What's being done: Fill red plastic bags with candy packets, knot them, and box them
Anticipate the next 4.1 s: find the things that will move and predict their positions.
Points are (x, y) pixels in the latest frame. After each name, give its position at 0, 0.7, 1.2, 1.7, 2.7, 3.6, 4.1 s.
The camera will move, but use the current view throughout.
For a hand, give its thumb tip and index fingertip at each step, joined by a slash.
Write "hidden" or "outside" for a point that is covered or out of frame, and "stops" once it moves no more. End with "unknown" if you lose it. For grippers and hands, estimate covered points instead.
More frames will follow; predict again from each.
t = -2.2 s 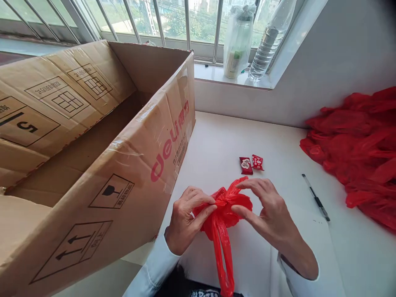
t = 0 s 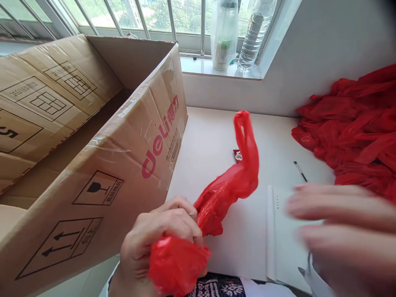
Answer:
red plastic bag of candy: (213, 210) (201, 200) (215, 224) (235, 217) (218, 179) stops
left hand: (208, 259)/(194, 259) (179, 291)/outside (161, 268)/(151, 296) (238, 246)/(217, 243) (199, 183)/(195, 189) (204, 184)/(205, 172) (199, 185)/(205, 192)
right hand: (282, 223)/(282, 218) (215, 246)/(209, 254) (249, 211)/(258, 216) (234, 253)/(229, 231) (224, 176)/(225, 182) (250, 177)/(245, 186) (251, 168)/(249, 172)

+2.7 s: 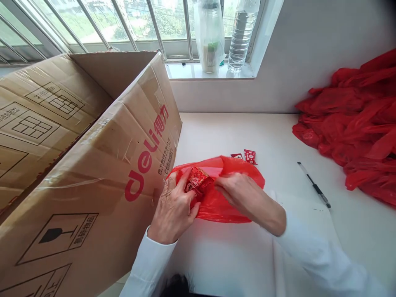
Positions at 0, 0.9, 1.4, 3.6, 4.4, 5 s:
red plastic bag of candy: (217, 191) (218, 185) (217, 189) (214, 159) (217, 176) (225, 162)
left hand: (195, 198)/(192, 204) (202, 197)/(202, 184) (195, 201)/(202, 208) (213, 116)/(208, 134) (228, 133)/(226, 138) (214, 136)/(222, 148)
right hand: (223, 188)/(223, 195) (251, 188)/(246, 198) (251, 178)/(249, 183) (214, 119)/(209, 123) (243, 160)/(245, 161) (230, 132)/(215, 136)

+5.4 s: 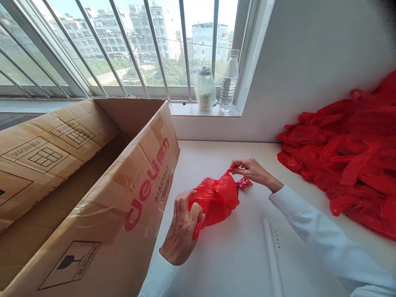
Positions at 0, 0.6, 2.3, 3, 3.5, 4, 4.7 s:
red plastic bag of candy: (215, 200) (210, 208) hidden hidden hidden hidden hidden
red plastic bag of candy: hidden hidden hidden (350, 190) (273, 179) (222, 202) (223, 182)
dark red candy packet with white emblem: (236, 184) (236, 184) (236, 184) (236, 184) (236, 184) (240, 179) (244, 173)
red candy packet with white pattern: (244, 183) (244, 183) (244, 183) (244, 183) (244, 181) (243, 179) (251, 177)
left hand: (197, 212)/(200, 217) (186, 237)/(185, 217) unknown
right hand: (229, 171)/(230, 176) (211, 187)/(211, 196) (261, 95)/(258, 90) (395, 192)/(391, 190) (296, 176)/(285, 167) (243, 183)/(236, 179) (235, 173)/(233, 170)

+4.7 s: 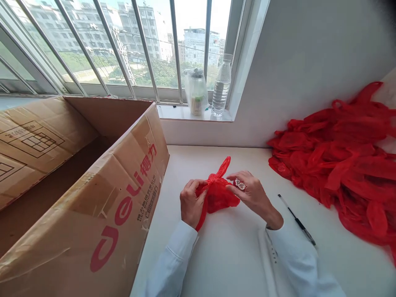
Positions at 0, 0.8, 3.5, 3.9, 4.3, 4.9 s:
red plastic bag of candy: (217, 195) (221, 197) (209, 206) (211, 206) (205, 206) (212, 200)
red candy packet with white pattern: (247, 189) (258, 188) stops
left hand: (209, 186)/(207, 186) (205, 195)/(216, 183) (223, 227)/(227, 239) (187, 223)/(193, 193) (194, 219)/(184, 225) (197, 205)/(204, 211)
right hand: (230, 185)/(227, 180) (224, 192)/(225, 187) (227, 215)/(227, 218) (233, 224)/(239, 224) (220, 203)/(211, 202) (230, 189)/(231, 197)

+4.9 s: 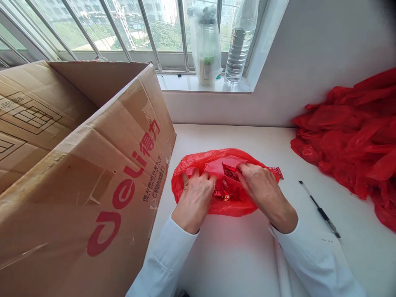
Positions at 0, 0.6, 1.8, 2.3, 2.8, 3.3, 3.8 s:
red plastic bag of candy: (222, 183) (223, 183) (224, 199) (223, 191) (222, 192) (223, 195) (223, 196)
left hand: (204, 189)/(211, 194) (212, 185)/(206, 186) (194, 202)/(203, 204) (193, 178)/(202, 179) (194, 181)/(202, 183) (190, 185)/(204, 181) (181, 184)/(188, 181)
right hand: (242, 173)/(243, 181) (249, 181)/(248, 188) (259, 203)/(253, 212) (236, 193)/(229, 193) (241, 191)/(239, 198) (255, 198)/(245, 195) (259, 202)/(251, 209)

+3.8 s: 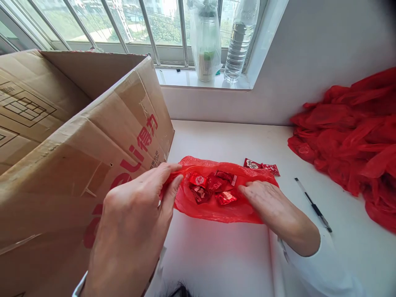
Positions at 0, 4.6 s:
red plastic bag of candy: (220, 191) (219, 207)
right hand: (255, 198)/(247, 205) (237, 182)/(241, 191)

